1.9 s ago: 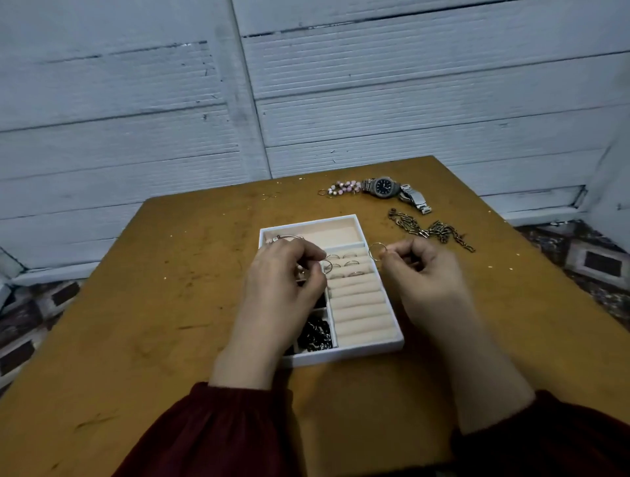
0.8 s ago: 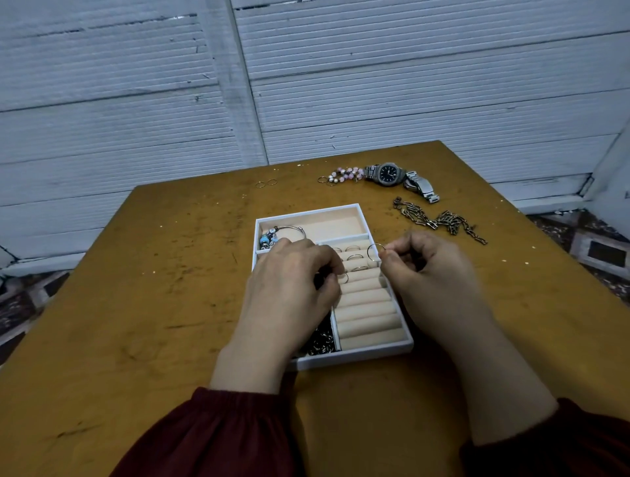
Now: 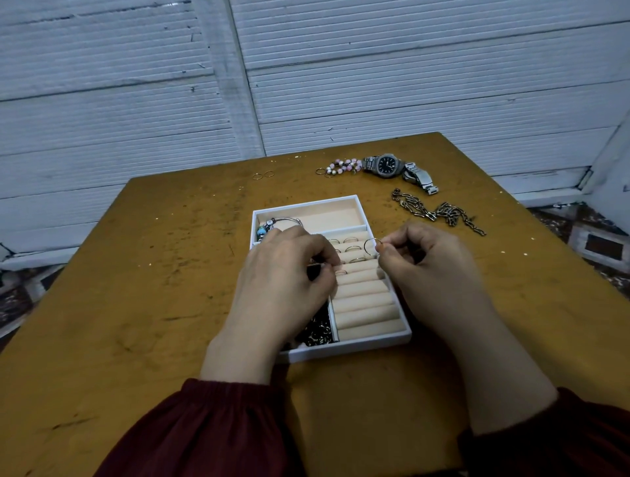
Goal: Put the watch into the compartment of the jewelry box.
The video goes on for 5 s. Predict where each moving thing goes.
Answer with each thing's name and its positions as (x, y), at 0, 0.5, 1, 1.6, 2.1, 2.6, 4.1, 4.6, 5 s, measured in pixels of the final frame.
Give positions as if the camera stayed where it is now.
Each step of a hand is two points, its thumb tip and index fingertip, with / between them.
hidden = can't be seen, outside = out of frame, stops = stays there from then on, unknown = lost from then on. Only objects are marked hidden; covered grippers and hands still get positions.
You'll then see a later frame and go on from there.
thin gold ring: (371, 247) (359, 259) (358, 265) stops
left hand: (330, 263)/(337, 261) (224, 253)/(218, 239) (242, 257)/(222, 237) (243, 258)/(222, 237) (242, 257)/(223, 237) (242, 257)/(224, 238) (239, 257)/(224, 240) (236, 222)/(238, 208) (229, 197)/(231, 185)
right hand: (379, 243)/(378, 252) (370, 250)/(363, 246) (366, 255)/(362, 250) (362, 252)/(364, 260) (358, 241)/(368, 266) (356, 249)/(367, 265) (381, 252)/(362, 263) (278, 215)/(265, 219) (261, 179)/(250, 167)

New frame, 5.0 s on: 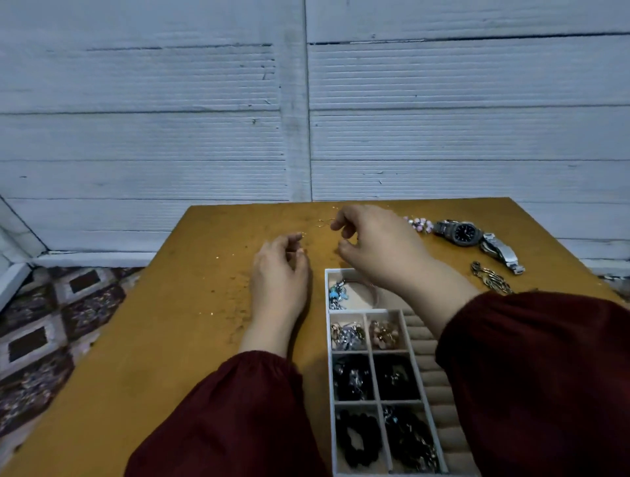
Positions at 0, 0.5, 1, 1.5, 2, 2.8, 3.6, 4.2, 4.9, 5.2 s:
thin gold ring: (321, 222) (321, 222) hidden hidden hidden hidden (325, 223) (367, 281) (447, 390) (447, 379)
thin gold ring: (332, 221) (332, 221) (334, 221) (335, 221) (338, 221) (338, 221) (344, 216) (411, 263) (503, 391) (487, 377)
left hand: (300, 249)/(303, 236) (313, 219)/(311, 210) (321, 219)/(317, 216) (321, 220)/(316, 218) (326, 219)/(316, 218) (328, 222)/(314, 219) (323, 222)/(323, 217) (356, 288)/(362, 275) (436, 390)/(455, 376) (449, 372)/(458, 360)
right hand: (342, 240)/(331, 225) (332, 219)/(329, 213) (331, 220)/(332, 220) (330, 223)/(340, 220) (335, 220)/(339, 220) (335, 221)/(340, 221) (348, 216)/(346, 218) (411, 260)/(413, 263) (510, 387)/(520, 387) (495, 369)/(499, 370)

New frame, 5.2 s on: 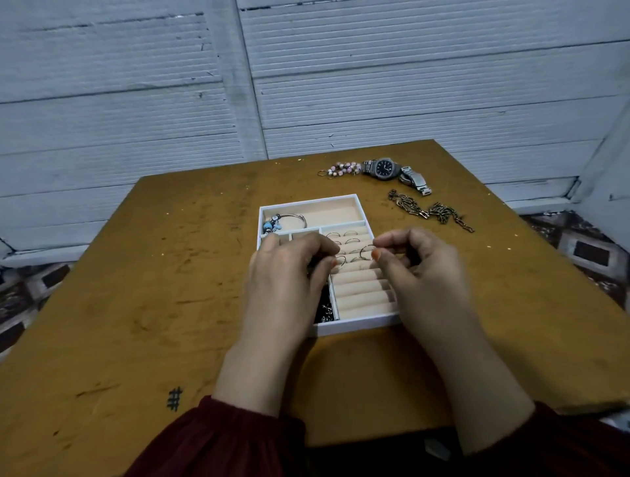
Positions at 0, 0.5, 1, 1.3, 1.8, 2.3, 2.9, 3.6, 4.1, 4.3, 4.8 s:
thin gold ring: (367, 253) (372, 242) (375, 246) (373, 247) (369, 251) (362, 259) (357, 266) stops
left hand: (338, 253)/(343, 242) (339, 254)/(347, 247) (335, 259)/(343, 257) (328, 261)/(342, 261) (282, 244)/(283, 225) (247, 268)/(228, 244) stops
right hand: (374, 247)/(372, 243) (379, 235)/(378, 235) (381, 239)/(380, 238) (381, 241)/(378, 238) (374, 244)/(370, 241) (367, 248)/(361, 248) (363, 257)/(358, 258) (357, 249)/(364, 256) (356, 252)/(365, 260) (355, 253)/(365, 259) (375, 232)/(377, 246)

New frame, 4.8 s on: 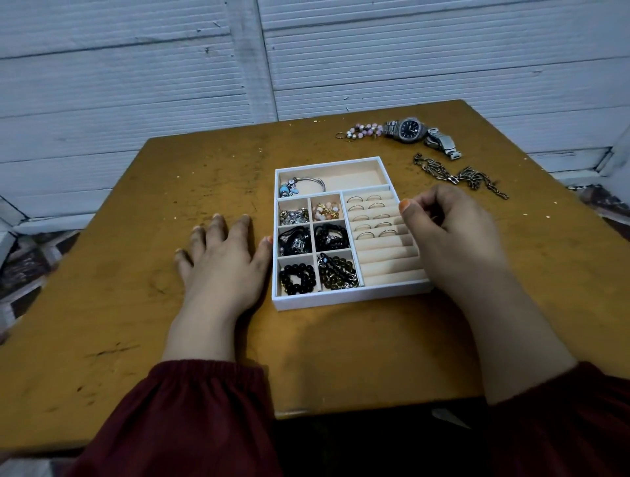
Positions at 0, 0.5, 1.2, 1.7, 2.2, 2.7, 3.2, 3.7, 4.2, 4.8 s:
thin gold ring: (341, 136) (341, 136) (341, 136) (341, 136) (342, 134) (341, 134) (345, 132) (349, 131) (354, 129) (342, 126)
pink and white bead bracelet: (365, 131) (365, 131) (365, 131) (365, 131) (361, 136) (369, 117) (381, 101) (382, 103) (379, 106) (387, 106)
left hand: (265, 233)/(245, 211) (292, 206)/(292, 188) (364, 113)/(372, 105) (331, 125)/(336, 117) (335, 133)/(338, 125) (342, 131)/(340, 123) (366, 129)/(349, 124) (363, 127)/(351, 118) (349, 115)/(350, 129) (340, 123)/(339, 135)
right hand: (405, 195)/(406, 210) (404, 207)/(409, 193) (406, 113)/(405, 99) (368, 118)/(368, 117) (368, 135)/(373, 135) (378, 91)/(380, 94) (390, 75)/(389, 82) (389, 79)/(389, 84) (388, 81)/(388, 86) (398, 78)/(398, 87)

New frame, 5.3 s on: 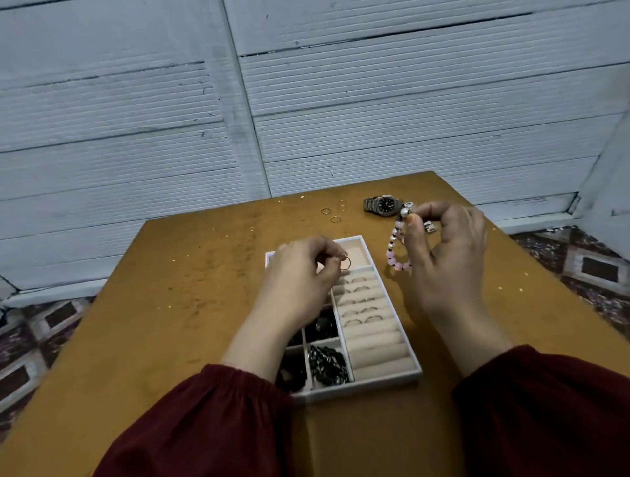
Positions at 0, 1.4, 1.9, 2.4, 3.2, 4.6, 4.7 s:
thin gold ring: (344, 263) (360, 331) (359, 332) (359, 333) (359, 335) hidden hidden
pink and white bead bracelet: (402, 239) (422, 310) (419, 312) (419, 312) (418, 312) (308, 305) (292, 293)
left hand: (335, 256)/(346, 260) (353, 330)/(355, 324) (351, 330)/(355, 326) (350, 331)/(352, 327) (351, 333)/(352, 331) (250, 330)/(238, 299) (250, 330)/(239, 298)
right hand: (416, 214)/(413, 215) (443, 287)/(437, 279) (442, 287)/(438, 279) (440, 287)/(437, 278) (439, 286)/(435, 280) (320, 259)/(318, 266) (304, 246)/(301, 253)

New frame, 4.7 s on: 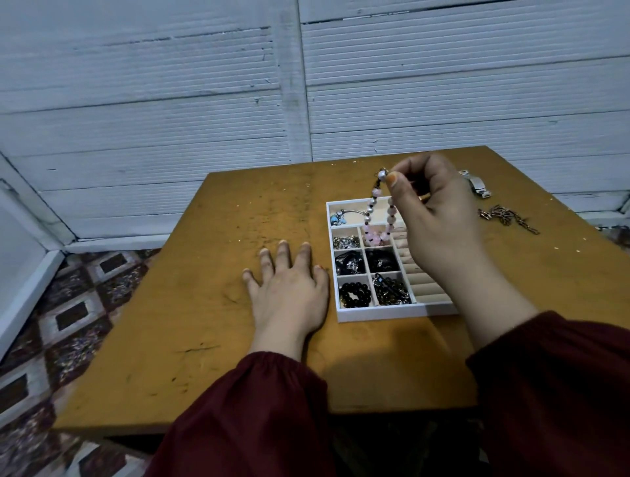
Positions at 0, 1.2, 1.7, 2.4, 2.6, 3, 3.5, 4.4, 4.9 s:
pink and white bead bracelet: (379, 210) (343, 231) (345, 236) stops
right hand: (392, 171)/(391, 175) (347, 202)/(349, 207) (351, 220)/(357, 225) (359, 223)/(354, 223) (351, 231)/(352, 230) (346, 230)/(346, 225) (332, 233)/(336, 235) (354, 228)/(347, 228) (358, 240)/(351, 235)

